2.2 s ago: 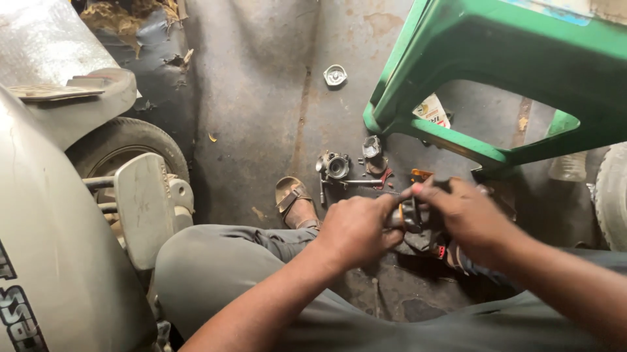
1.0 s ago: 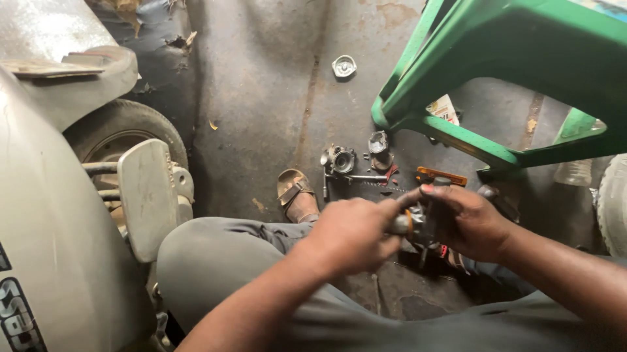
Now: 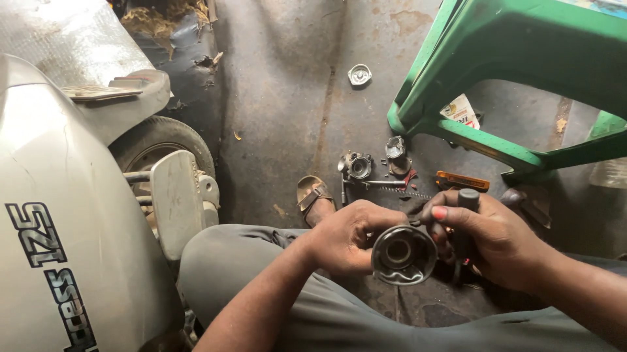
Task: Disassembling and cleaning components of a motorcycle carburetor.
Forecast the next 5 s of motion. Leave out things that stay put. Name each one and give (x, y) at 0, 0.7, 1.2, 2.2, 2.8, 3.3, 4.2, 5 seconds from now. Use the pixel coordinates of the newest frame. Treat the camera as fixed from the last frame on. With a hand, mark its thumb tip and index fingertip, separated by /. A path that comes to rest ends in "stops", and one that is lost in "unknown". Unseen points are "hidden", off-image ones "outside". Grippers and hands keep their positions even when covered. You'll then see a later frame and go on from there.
carburetor slide with rubber diaphragm: (403, 255) (405, 256) (406, 259) (427, 253) (423, 250) (425, 252) (421, 240) (417, 228)
left hand: (396, 263)/(394, 251) (405, 264)/(414, 244) (407, 264)/(410, 249) (434, 256)/(432, 246) (437, 253)/(440, 235) (434, 252)/(441, 232) (431, 248)/(442, 223) (419, 219)/(428, 193)
right hand: (439, 209)/(428, 219) (431, 221)/(425, 230) (442, 211)/(436, 221) (439, 231)/(422, 223) (448, 228)/(424, 225) (443, 225)/(421, 225) (443, 227)/(425, 227) (451, 210)/(433, 213)

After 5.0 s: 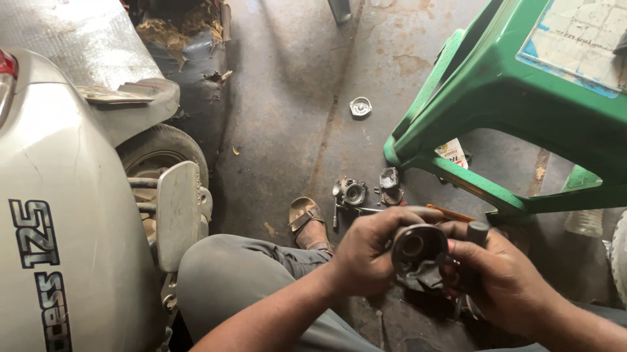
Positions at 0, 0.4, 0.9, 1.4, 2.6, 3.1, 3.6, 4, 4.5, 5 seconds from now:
carburetor slide with rubber diaphragm: (419, 256) (415, 241) (428, 238) (431, 224) (387, 197) hidden hidden hidden hidden hidden
black-handled screwdriver: (471, 260) (463, 262) (462, 256) (464, 242) (462, 247) (472, 236) (488, 258) (500, 261) (487, 248) (475, 249)
thin brass jet needle: hidden hidden hidden hidden hidden hidden (442, 251) (454, 250) (446, 238) (429, 225)
small orange needle retainer: hidden hidden hidden hidden hidden hidden hidden (474, 256) (459, 244) (452, 245)
left hand: (426, 248)/(435, 224) (397, 231)/(413, 216) (404, 244)/(422, 206) (404, 219)/(406, 200) (362, 185)/(368, 171) (396, 214)/(387, 221) (402, 239)/(388, 239) (409, 244)/(396, 238) (446, 250)/(443, 233) (422, 234)/(418, 228)
right hand: (450, 242)/(432, 244) (445, 243)/(430, 247) (442, 239)/(430, 246) (443, 227)/(428, 231) (446, 236)/(427, 226) (451, 236)/(431, 226) (465, 249)/(431, 232) (483, 241)/(442, 228) (475, 226)/(433, 215) (458, 228)/(429, 224)

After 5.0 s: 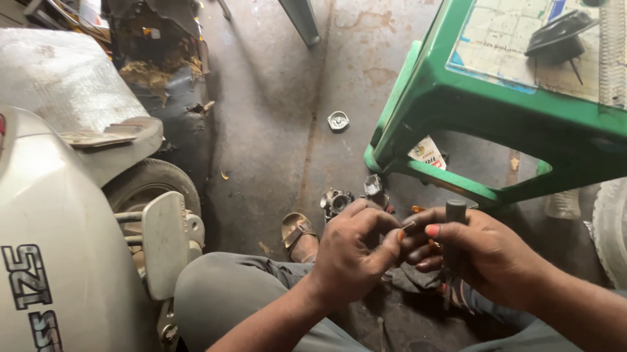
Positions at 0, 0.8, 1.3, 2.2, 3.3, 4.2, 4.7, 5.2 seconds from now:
black-handled screwdriver: (454, 244) (429, 226) (430, 220) (431, 223) (439, 220) (434, 269) (459, 238) (449, 240)
thin brass jet needle: (408, 226) (371, 223) (353, 221) hidden (401, 224) (375, 219) (379, 216) hidden
small orange needle retainer: (432, 243) hidden hidden hidden hidden hidden hidden (413, 229)
left hand: (399, 236)/(396, 230) (401, 245)/(396, 238) (394, 235)/(392, 250) (403, 245)/(392, 246) (391, 232)/(384, 232) (365, 212)/(358, 235) (365, 214)/(364, 229) (394, 236)/(392, 229)
right hand: (435, 226)/(410, 225) (407, 231)/(409, 239) (403, 228)/(407, 235) (417, 229)/(419, 242) (422, 224)/(421, 234) (412, 269)/(394, 212) (444, 224)/(408, 208) (460, 203)/(401, 195)

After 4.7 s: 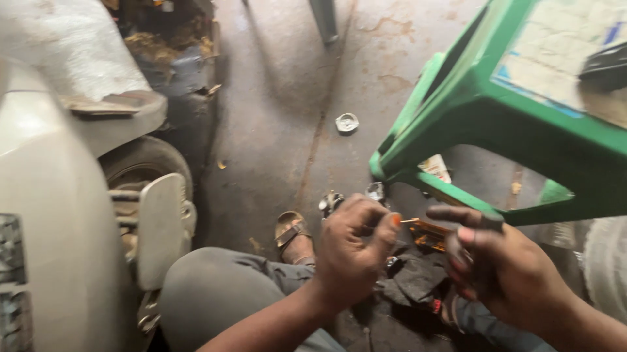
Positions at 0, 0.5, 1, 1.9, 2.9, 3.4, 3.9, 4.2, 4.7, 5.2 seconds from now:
black-handled screwdriver: (485, 252) (476, 253) (468, 256) (476, 233) hidden hidden hidden hidden hidden (567, 20)
thin brass jet needle: (409, 221) hidden hidden hidden hidden hidden hidden hidden (339, 195) (378, 201)
small orange needle retainer: hidden (441, 239) (430, 241) hidden (543, 79) stops
left hand: (394, 217)/(390, 232) (421, 243)/(418, 235) (431, 253)/(426, 237) (422, 249)/(426, 215) (404, 212)/(402, 178) (355, 169)/(348, 149) (352, 175)/(350, 163) (342, 167)/(344, 151) (339, 172)/(347, 167) (368, 187)/(376, 180)
right hand: (471, 237)/(432, 217) (492, 216)/(426, 202) (479, 225)/(416, 211) (449, 224)/(437, 217) outside unknown

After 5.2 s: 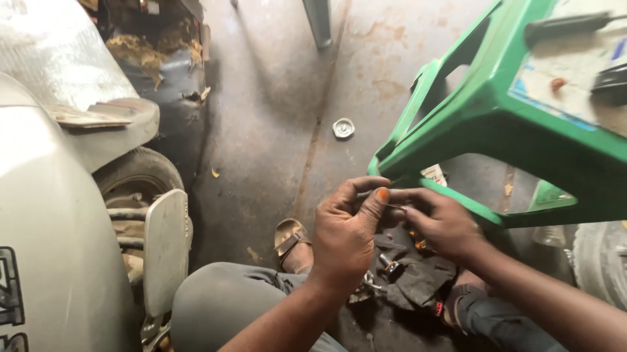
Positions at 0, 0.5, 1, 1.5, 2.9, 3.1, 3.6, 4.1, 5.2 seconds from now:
thin brass jet needle: (395, 206) (430, 230) (427, 231) (425, 231) (428, 233) (430, 256) (422, 236) (425, 237) (428, 244)
piece of red sandpaper: hidden (441, 229) (468, 219) (441, 258) (458, 233) (434, 236) (447, 238) (452, 249) (432, 243)
left hand: (384, 193)/(390, 185) (419, 232)/(423, 219) (440, 244)/(445, 252) (425, 236)/(430, 234) (421, 246)/(425, 248) (424, 248)/(430, 254) (415, 245)/(418, 255) (424, 250)/(423, 248) (427, 248)/(432, 245)
right hand: (404, 214)/(398, 201) (452, 240)/(442, 230) (479, 233)/(469, 224) (459, 253)/(446, 247) (474, 253)/(478, 227) (453, 267)/(440, 246) (461, 250)/(450, 230) (458, 257)/(445, 238) (440, 261)/(439, 245)

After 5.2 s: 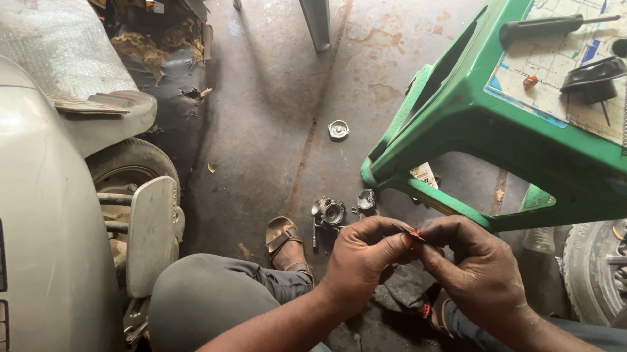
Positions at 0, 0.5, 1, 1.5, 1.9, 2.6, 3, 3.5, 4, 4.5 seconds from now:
thin brass jet needle: (409, 234) (403, 229) (412, 252) (417, 239) (419, 247) (413, 246) stops
piece of red sandpaper: (416, 237) (426, 238) (431, 259) (446, 248) (441, 254) (431, 262) (428, 270) stops
left hand: (407, 237)/(414, 236) (404, 240)/(413, 228) (404, 256)/(403, 249) (412, 251)/(413, 243) (416, 258)/(416, 246) (409, 254)/(415, 249) (409, 256)/(414, 249) (414, 261)/(414, 251) (408, 257)/(415, 254) (409, 256)/(412, 254)
right hand: (423, 253)/(422, 237) (435, 254)/(437, 237) (446, 270)/(445, 247) (457, 253)/(451, 234) (442, 250)/(442, 237) (437, 260)/(436, 241) (437, 260)/(439, 245) (439, 260)/(437, 244) (436, 264)/(435, 246) (436, 266)/(436, 250)

